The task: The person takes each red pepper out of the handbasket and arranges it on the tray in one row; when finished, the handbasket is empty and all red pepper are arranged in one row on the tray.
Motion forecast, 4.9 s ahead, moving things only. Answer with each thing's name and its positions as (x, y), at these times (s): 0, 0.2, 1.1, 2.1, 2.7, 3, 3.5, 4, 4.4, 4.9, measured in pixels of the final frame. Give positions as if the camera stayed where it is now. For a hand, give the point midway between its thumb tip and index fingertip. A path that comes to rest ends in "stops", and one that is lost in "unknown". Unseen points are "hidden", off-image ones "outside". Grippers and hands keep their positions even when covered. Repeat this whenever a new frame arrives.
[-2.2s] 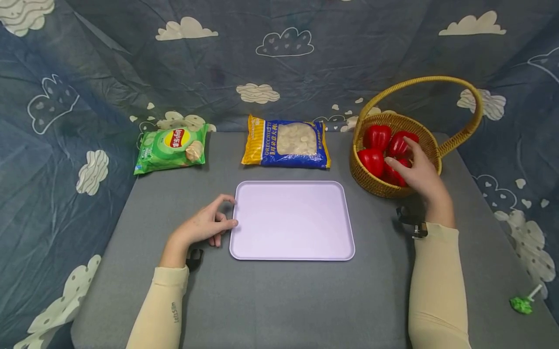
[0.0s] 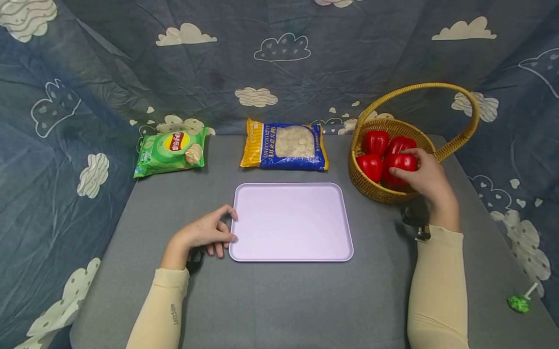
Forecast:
red bell pepper: (400, 170) (400, 168) (363, 164) (274, 192) (249, 195) stops
right hand: (405, 161) (406, 159) (369, 157) (278, 185) (253, 188) (249, 187) (252, 184) (309, 156) (368, 136) (388, 140)

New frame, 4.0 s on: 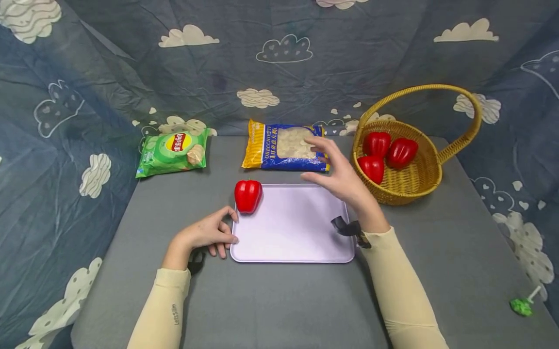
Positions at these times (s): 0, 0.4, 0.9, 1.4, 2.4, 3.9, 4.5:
red bell pepper: (371, 169) (371, 169) (371, 169) (371, 169) (372, 169) (383, 157) (331, 160)
right hand: (311, 157) (369, 137) (389, 141) (385, 149) (380, 156) (388, 146) (339, 150)

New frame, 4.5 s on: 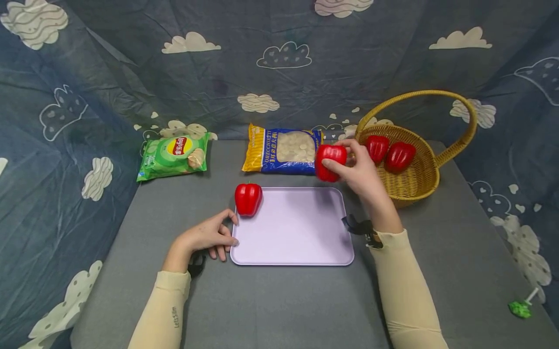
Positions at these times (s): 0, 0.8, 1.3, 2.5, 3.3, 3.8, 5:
red bell pepper: (330, 163) (276, 196) stops
right hand: (338, 153) (281, 188) (282, 185) (416, 127) (409, 136) (407, 140) (402, 146)

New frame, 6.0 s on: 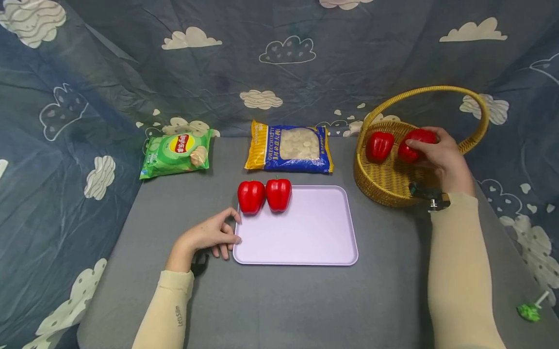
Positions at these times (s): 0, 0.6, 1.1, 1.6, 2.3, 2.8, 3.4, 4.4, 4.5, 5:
red bell pepper: (417, 145) (411, 150) (370, 160) (334, 175) (316, 185) (307, 193) stops
right hand: (421, 135) (415, 138) (374, 151) (338, 168) (318, 178) (310, 186) (309, 184) (401, 117) (399, 119) (394, 129)

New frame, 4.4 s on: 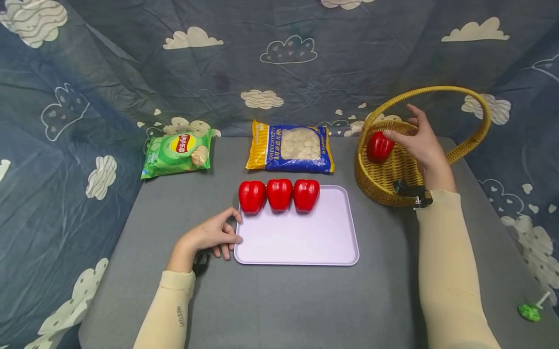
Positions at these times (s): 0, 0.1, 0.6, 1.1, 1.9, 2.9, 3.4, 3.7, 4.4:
red bell pepper: (380, 146) (380, 146) (380, 146) (382, 146) (382, 146) (383, 146) (390, 140) (398, 136) (369, 165)
right hand: (403, 117) (401, 119) (395, 129) (391, 135) (390, 140) (391, 140) (400, 132) (408, 126) (383, 154)

